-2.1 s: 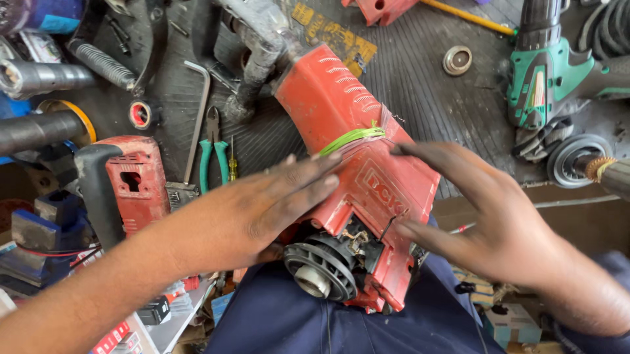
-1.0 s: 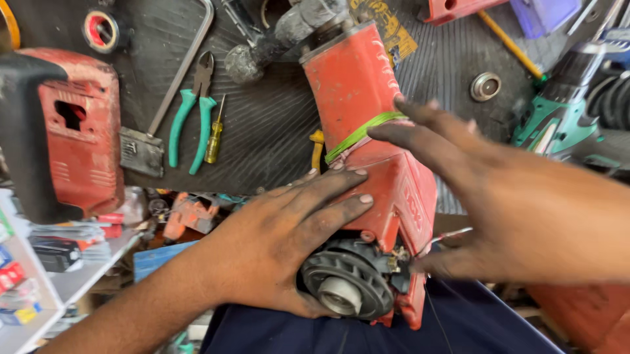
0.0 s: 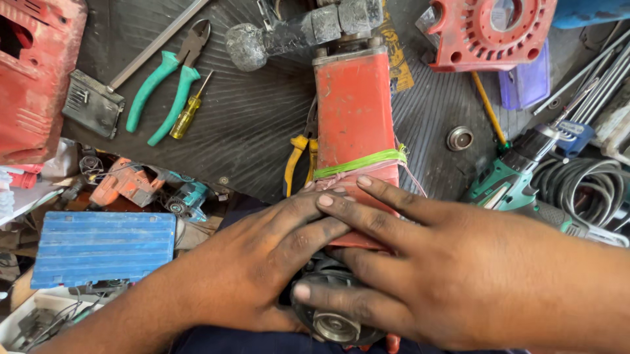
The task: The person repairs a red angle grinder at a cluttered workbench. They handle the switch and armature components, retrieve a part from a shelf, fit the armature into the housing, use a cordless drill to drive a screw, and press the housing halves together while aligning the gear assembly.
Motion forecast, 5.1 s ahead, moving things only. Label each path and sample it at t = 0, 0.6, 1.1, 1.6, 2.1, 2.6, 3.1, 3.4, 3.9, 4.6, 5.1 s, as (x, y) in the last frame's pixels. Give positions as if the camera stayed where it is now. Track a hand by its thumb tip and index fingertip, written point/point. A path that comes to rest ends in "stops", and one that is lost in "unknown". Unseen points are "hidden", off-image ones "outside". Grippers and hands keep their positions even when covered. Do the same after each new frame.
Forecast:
red power tool body: (356, 172) (365, 189) (452, 275) (412, 279) (431, 277) (429, 233) (413, 219) (423, 216) (461, 222) (445, 203) (404, 210)
left hand: (313, 325)/(341, 216) outside/(343, 214) (387, 339)/(517, 295) (373, 248)/(473, 253) (355, 303)/(465, 247) (353, 315)/(430, 234) (306, 316)/(416, 256) (329, 249)/(422, 251) (359, 245)/(460, 255) (336, 250)/(460, 271) (293, 325)/(397, 276)
right hand: (395, 323)/(305, 290) (424, 294)/(345, 278) (496, 256)/(528, 234) (353, 275)/(494, 308) (352, 296)/(476, 299) (337, 302)/(441, 277) (330, 337)/(422, 292) outside/(439, 280) outside/(541, 284) outside/(505, 273) (418, 254)/(458, 186)

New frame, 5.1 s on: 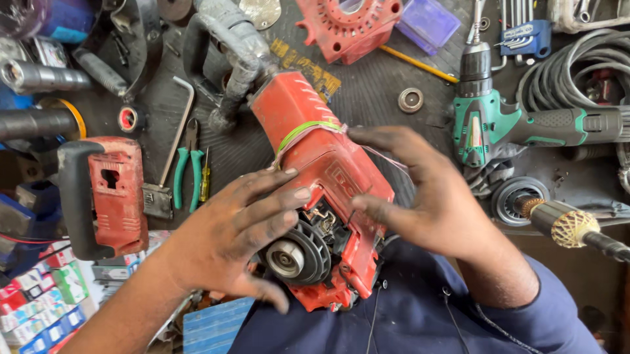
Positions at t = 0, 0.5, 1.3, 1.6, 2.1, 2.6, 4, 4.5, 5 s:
red power tool body: (317, 172) (271, 184) (233, 154) (227, 159) (232, 184) (248, 202) (227, 216) (249, 220) (236, 213)
small yellow screwdriver: (206, 179) (206, 179) (206, 179) (206, 179) (206, 179) (206, 179) (209, 262) (226, 305) (249, 295)
left hand: (283, 305)/(291, 213) (254, 280)/(265, 202) (253, 242)/(270, 198) (265, 233)/(276, 194) (263, 222)/(273, 186) (205, 176)/(218, 159) (212, 267)/(198, 249) (232, 303)/(229, 280) (258, 295)/(249, 289)
right hand: (358, 206)/(361, 135) (312, 250)/(300, 175) (301, 243)/(277, 180) (322, 228)/(308, 155) (324, 253)/(319, 234) (331, 237)/(321, 224) (270, 258)/(268, 251) (278, 292)/(260, 255) (272, 290)/(266, 261)

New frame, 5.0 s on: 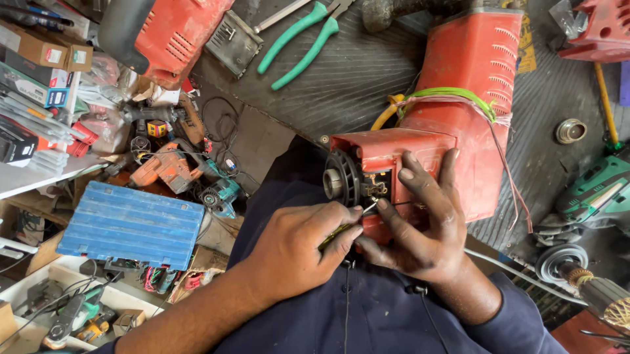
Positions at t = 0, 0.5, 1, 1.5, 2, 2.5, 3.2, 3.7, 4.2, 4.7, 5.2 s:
red power tool body: (438, 143) (438, 139) (439, 138) (442, 133) (529, 156) (504, 150) (499, 145) stops
small yellow screwdriver: (342, 227) (362, 196) (309, 140) (317, 141) (417, 167) (343, 84) (363, 106) stops
green cordless drill: (600, 192) (600, 192) (600, 192) (600, 192) (600, 192) (600, 192) (600, 192) (600, 192) (600, 188) outside outside
left hand: (357, 234)/(349, 222) (356, 223)/(346, 205) (359, 187)/(315, 149) (363, 188)/(320, 153) (488, 195)/(430, 147) (336, 108)/(341, 70) (315, 58)/(316, 23) (408, 34)/outside outside (344, 155)/(341, 122) (359, 154)/(364, 129)
right hand: (355, 234)/(380, 204) (356, 230)/(378, 191) (360, 254)/(386, 183) (359, 249)/(383, 186) (468, 259)/(575, 195) (475, 243)/(538, 203) (544, 291)/(606, 290) outside (607, 239)/outside outside outside

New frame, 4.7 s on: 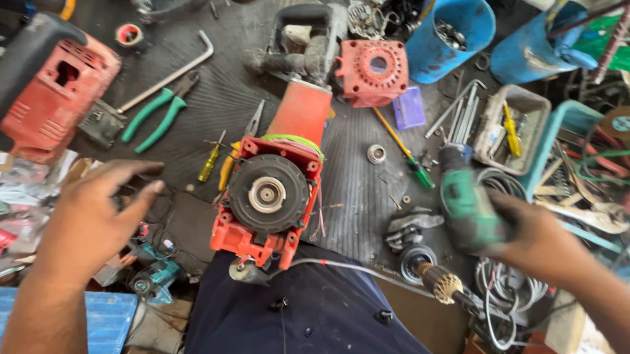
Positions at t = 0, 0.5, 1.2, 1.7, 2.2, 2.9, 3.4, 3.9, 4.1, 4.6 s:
green cordless drill: (471, 208) outside (356, 310) (255, 282) (264, 303) (289, 310) (263, 318) (224, 326) (213, 286) (124, 159)
left hand: (160, 189)/(154, 165) (181, 189)/(183, 170) (147, 223)/(155, 209) (112, 117)/(115, 117) (128, 183)/(130, 180) (158, 222)/(169, 224) (158, 200)/(169, 204) (152, 169)/(173, 178) (188, 156)/(217, 165) (84, 192)/(137, 156)
right hand: (478, 248)/(490, 192) (618, 335)/outside (297, 305)/(334, 264) (195, 297)/(211, 263) (222, 305)/(228, 287) (255, 322)/(256, 308) (223, 322)/(226, 306) (187, 304)/(204, 288) (238, 269)/(198, 256) (75, 228)/(83, 189)

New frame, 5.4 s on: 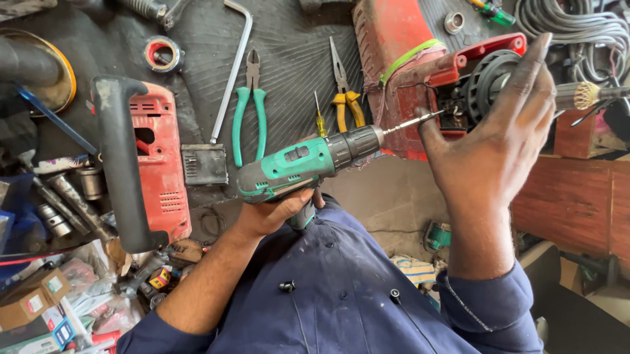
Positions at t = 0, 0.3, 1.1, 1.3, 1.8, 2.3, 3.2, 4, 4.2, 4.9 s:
green cordless drill: (300, 167) (304, 166) (315, 157) (306, 160) (184, 300) (170, 321) (215, 263) (384, 267) (512, 267) (586, 169)
left hand: (307, 199)/(311, 148) (313, 201)/(315, 144) (330, 186)/(329, 133) (321, 193)/(319, 135) (203, 315)/(184, 270) (188, 336)/(174, 296) (222, 293)/(235, 232) (389, 291)/(392, 236) (486, 338)/(523, 271) (557, 123)/(567, 95)
right hand: (429, 124)/(548, 53) (432, 127)/(548, 53) (429, 127)/(523, 56) (431, 131)/(525, 67) (240, 174)/(227, 161) (206, 162)/(195, 156) (356, 225)/(350, 219) (495, 216)/(496, 212) (620, 214)/(604, 164) (564, 197)/(550, 168)

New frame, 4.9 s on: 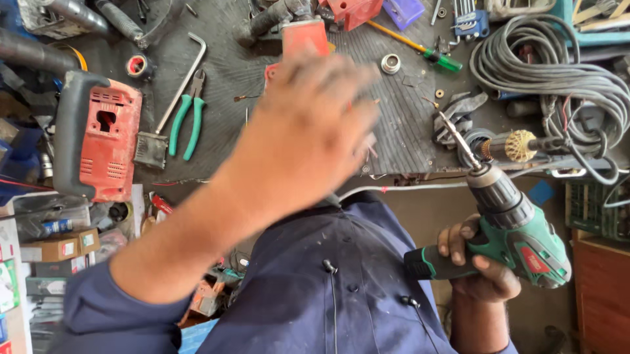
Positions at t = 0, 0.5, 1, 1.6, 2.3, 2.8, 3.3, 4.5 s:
red power tool body: (303, 47) (303, 47) (323, 103) (333, 93) (334, 79) stops
green cordless drill: (514, 236) (490, 157) (477, 135) (471, 131) (476, 116) (471, 133) (414, 110) (408, 95)
left hand: (365, 146)/(363, 116) (399, 111)/(371, 100) (402, 112)/(356, 116) (397, 113)/(352, 111) (297, 25)/(316, 53) (330, 55)/(321, 60) (318, 103)/(311, 96) (291, 72)/(273, 34)
right hand: (483, 264)/(475, 226) (479, 194)/(452, 160) (481, 171)/(442, 146) (473, 167)/(437, 145) (475, 152)/(444, 139) (472, 169)/(436, 149) (422, 151)/(435, 90) (370, 126)/(354, 116)

